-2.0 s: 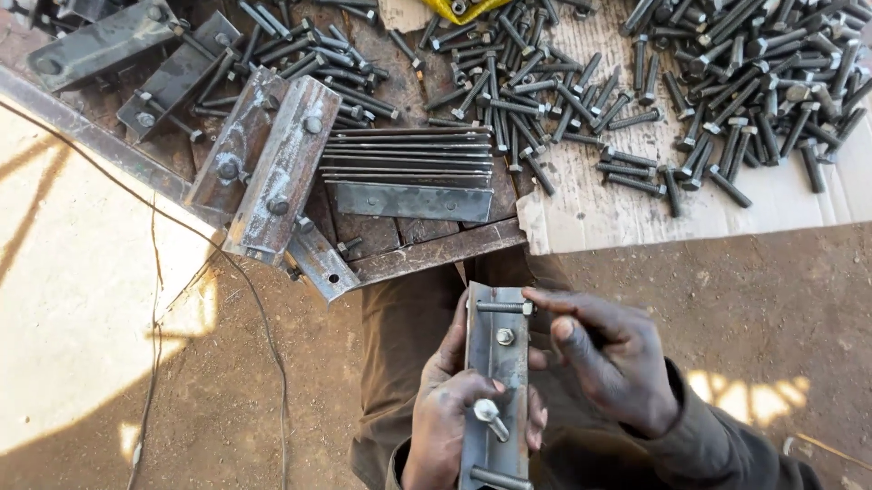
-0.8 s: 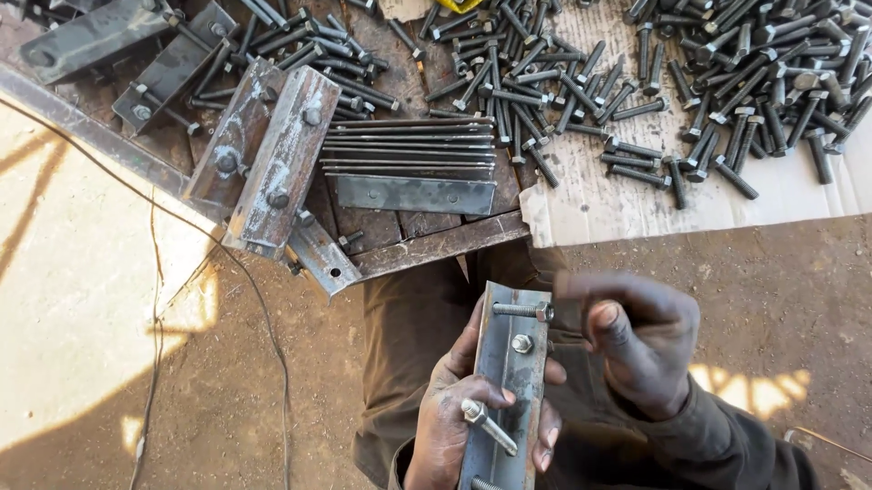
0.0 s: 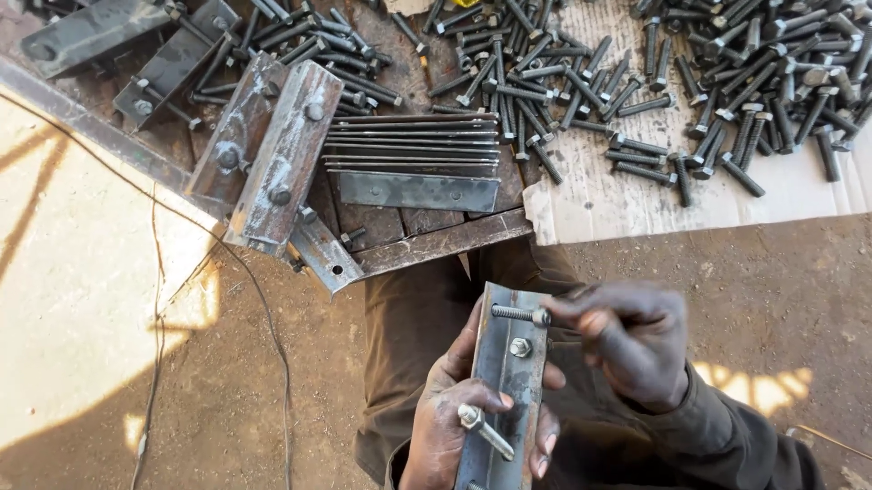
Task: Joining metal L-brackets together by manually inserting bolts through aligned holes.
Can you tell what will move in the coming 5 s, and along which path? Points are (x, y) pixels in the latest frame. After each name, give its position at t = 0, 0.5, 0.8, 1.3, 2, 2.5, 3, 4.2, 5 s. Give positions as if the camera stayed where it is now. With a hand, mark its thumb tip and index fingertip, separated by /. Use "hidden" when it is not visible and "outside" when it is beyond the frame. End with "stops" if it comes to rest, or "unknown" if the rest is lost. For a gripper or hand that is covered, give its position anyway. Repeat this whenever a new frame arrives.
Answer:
steel L-bracket with bolts: (504, 388) (507, 390) (500, 390) (411, 378) (430, 378) (413, 376) (408, 379) outside outside
rusty steel L-bracket: (285, 157) (285, 157) (285, 157) (285, 157) (285, 157) (285, 157) (285, 157) (285, 157) (280, 124)
steel hex nut: (541, 317) (535, 318) (523, 308) (400, 288) (420, 290) (401, 286) (394, 290) hidden hidden
steel hex nut: hidden hidden hidden (530, 390) (509, 434) (496, 430) (482, 427) hidden hidden
left hand: (510, 404)/(500, 284) (510, 406)/(501, 285) (505, 398)/(479, 283) (423, 368)/(363, 294) (438, 365)/(373, 292) (425, 364)/(359, 294) (422, 366)/(351, 295) outside (316, 177)/(247, 109)
right hand: (580, 330)/(554, 307) (610, 304)/(576, 314) (606, 274)/(592, 291) (529, 398)/(522, 386) (522, 432)/(534, 430) (508, 436)/(503, 362) (494, 441)/(490, 378) (563, 334)/(557, 330) (580, 299)/(576, 289)

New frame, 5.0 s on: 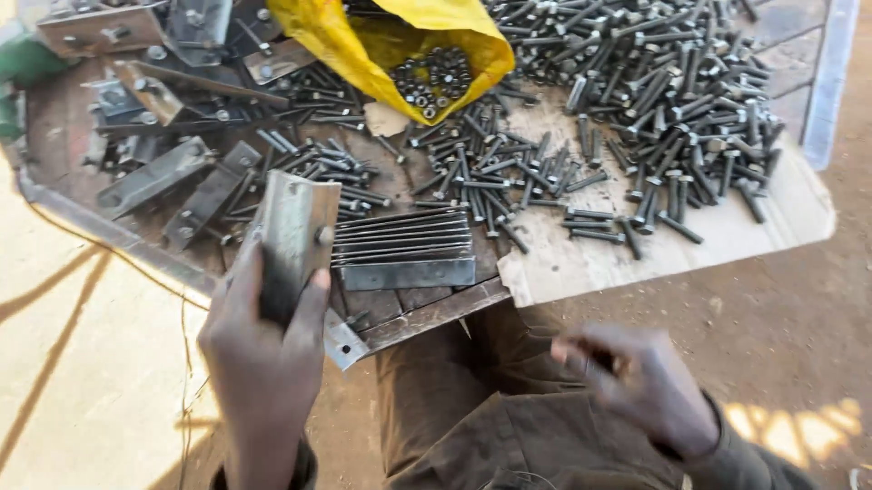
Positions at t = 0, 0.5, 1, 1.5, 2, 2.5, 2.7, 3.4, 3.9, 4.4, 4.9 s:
rusty steel L-bracket: (296, 245) (493, 400) (478, 399) (496, 392) (500, 402) (472, 394) (472, 391) (473, 404) (476, 398) (465, 407) (465, 402)
steel hex bolt: (597, 235) (593, 208) (589, 181) (497, 332) (486, 324) (417, 340) (411, 342) (415, 349) (422, 341) (409, 354) (413, 348)
steel hex bolt: (589, 225) hidden hidden hidden hidden (547, 423) (526, 436) (522, 453) (524, 447) (514, 455) (514, 450)
pile of hex bolts: (661, 88) (661, 88) (661, 88) (661, 88) (661, 88) (661, 88) (661, 88) (661, 88) (643, 67) (636, 72) (638, 77)
left hand: (324, 278)/(271, 236) (492, 395)/(476, 376) (468, 377)/(464, 369) (493, 382)/(485, 362) (485, 381)/(491, 358) (438, 368)/(447, 368) (436, 372)/(443, 361) (433, 377)/(443, 368) (441, 373)/(451, 368) (429, 384)/(435, 372) (433, 378)/(441, 369)
right hand: (557, 349)/(554, 340) (586, 226)/(599, 209) (604, 208)/(613, 197) (492, 359)/(478, 344) (488, 343)/(494, 325) (540, 431)/(541, 427) (523, 445)/(498, 420) (612, 160)/(635, 127) (589, 168)/(593, 133) (648, 36)/(655, 30) (647, 159)/(637, 114)

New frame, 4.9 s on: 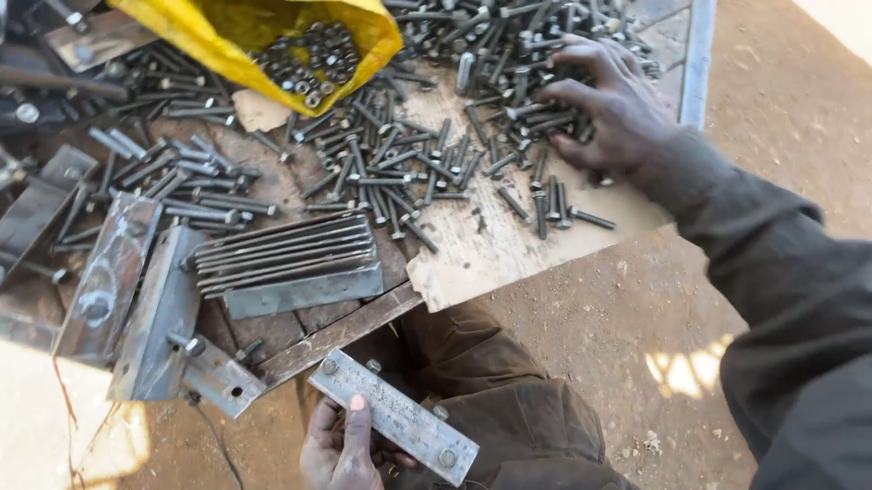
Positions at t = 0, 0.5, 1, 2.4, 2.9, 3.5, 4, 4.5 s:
rusty steel L-bracket: (394, 415) (398, 421) (406, 416) hidden hidden (415, 404) (410, 416) (418, 417)
steel hex bolt: (330, 366) (332, 375) (345, 364) hidden hidden (361, 360) (359, 376) (366, 377)
pile of hex bolts: (531, 54) (534, 37) (559, 49) outside outside outside (590, 117) (590, 117)
right hand: (554, 141)/(541, 95) (566, 48)/(562, 0) (561, 110)/(553, 68) (496, 98)/(494, 73) outside (570, 117)/(548, 70) (574, 101)/(574, 89) (552, 139)/(534, 121)

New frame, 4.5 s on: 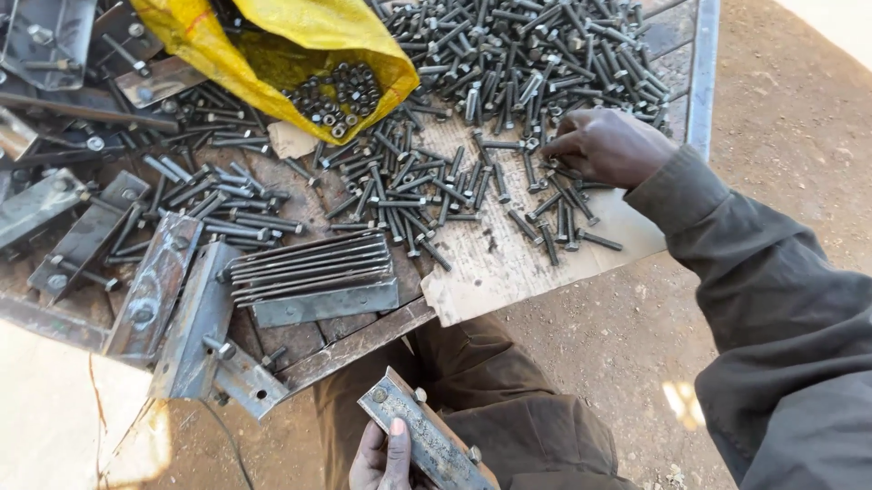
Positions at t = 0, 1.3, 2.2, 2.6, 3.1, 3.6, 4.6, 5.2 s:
rusty steel L-bracket: (429, 436) outside outside outside outside (369, 476) (354, 468) (372, 461)
steel hex bolt: (380, 395) (401, 425) (408, 431) (406, 436) (379, 436) (305, 474) (315, 400) (335, 389)
steel hex bolt: hidden hidden hidden hidden hidden (415, 484) (416, 483) outside
steel hex nut: hidden (425, 403) (427, 419) (421, 427) (398, 428) hidden hidden hidden
steel hex nut: hidden hidden hidden hidden hidden (436, 423) (412, 475) (407, 485)
left hand: (397, 417)/(405, 393) (362, 446)/(402, 421) (359, 441)/(401, 427) (359, 444)/(400, 431) (338, 448)/(379, 430) (346, 475)/(318, 467) (351, 464)/(347, 451) (402, 463)/(386, 443)
right hand: (560, 169)/(542, 152) (428, 416)/(451, 408) (465, 386)/(440, 380) (455, 403)/(424, 380) (429, 403)/(444, 453) (437, 417)/(430, 418) outside/(398, 477) (404, 465)/outside

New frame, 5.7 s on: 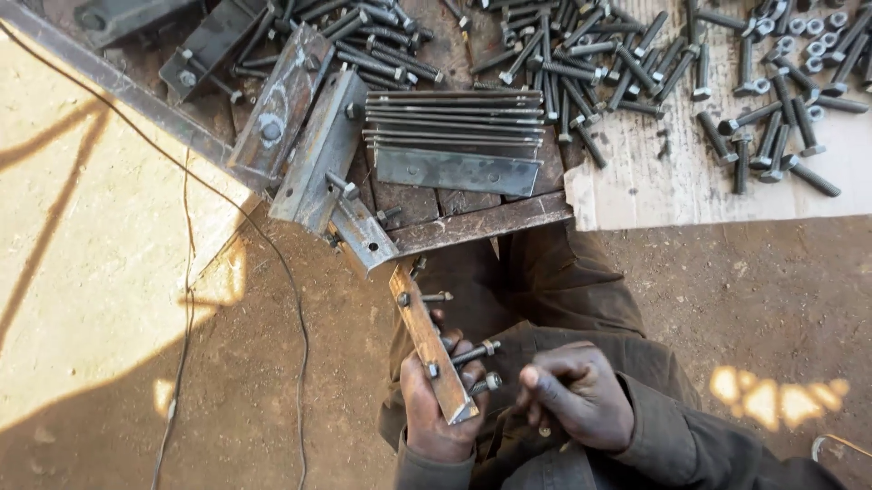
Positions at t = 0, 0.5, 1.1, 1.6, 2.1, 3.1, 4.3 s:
rusty steel L-bracket: (432, 344) (429, 351) (115, 150) outside stops
rusty steel L-bracket: (281, 102) (281, 102) (281, 102) (295, 81) (180, 65) (501, 332) (496, 313)
steel hex nut: (493, 381) (485, 397) hidden hidden hidden hidden hidden
steel hex bolt: (717, 137) (717, 137) (717, 137) (717, 137) (717, 137) (701, 139) (458, 255)
steel hex bolt: (741, 165) (741, 165) (741, 165) (741, 165) (741, 165) hidden (550, 380)
left hand: (431, 337)/(433, 321) (452, 366)/(441, 324) (85, 147)/(132, 164) (306, 116)/(251, 125) (215, 116)/(155, 112) (520, 332)/(497, 305) (488, 291)/(491, 291)
right hand: (521, 371)/(522, 407) (518, 409)/(480, 382) (531, 361)/(518, 379) (560, 334)/(547, 355) (569, 288)/(562, 298) (719, 145)/(733, 138) (603, 385)/(560, 364)

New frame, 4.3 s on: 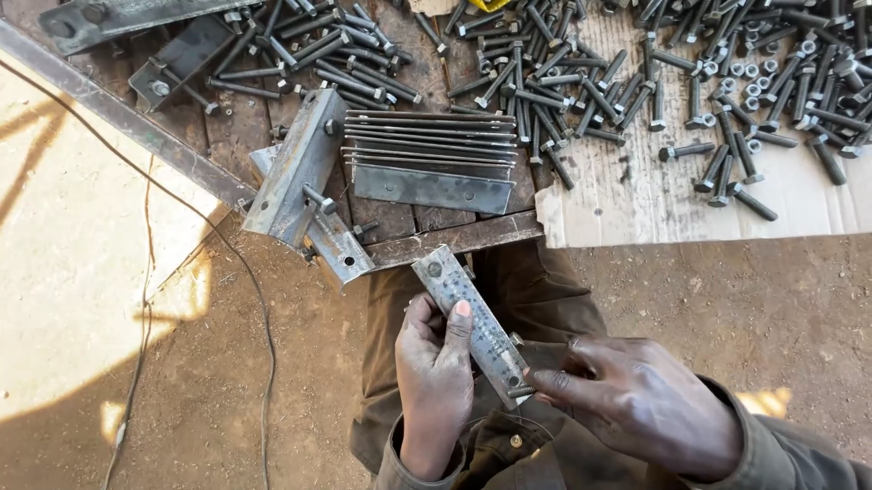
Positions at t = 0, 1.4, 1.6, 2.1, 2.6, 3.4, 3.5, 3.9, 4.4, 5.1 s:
rusty steel L-bracket: (471, 327) (449, 352) (442, 362) (468, 383) (487, 393) (478, 393) (478, 400) (480, 399) (479, 398) (491, 397)
steel hex bolt: (435, 269) (427, 288) (436, 296) (460, 319) (484, 328) (473, 327) (474, 332) (473, 329) (471, 328) (483, 332)
steel hex nut: hidden hidden (719, 81) (633, 181) (515, 318) (508, 319) (507, 324) (506, 322) (505, 322) (514, 326)
left hand: (464, 305)/(467, 305) (436, 305)/(421, 286) (425, 308)/(414, 289) (412, 323)/(437, 316) (440, 342)/(464, 327) (432, 329)/(455, 322) (430, 331)/(458, 328) (427, 327)/(459, 327) (428, 324)/(456, 324) (448, 328)/(470, 324)
right hand: (574, 394)/(533, 375) (725, 88)/(724, 59) (726, 84)/(729, 58) (583, 289)/(547, 298) (507, 328)/(503, 309) (554, 327)/(510, 295) (551, 307)/(516, 331) (539, 321)/(516, 345) (508, 343)/(498, 281) (520, 316)/(526, 287)

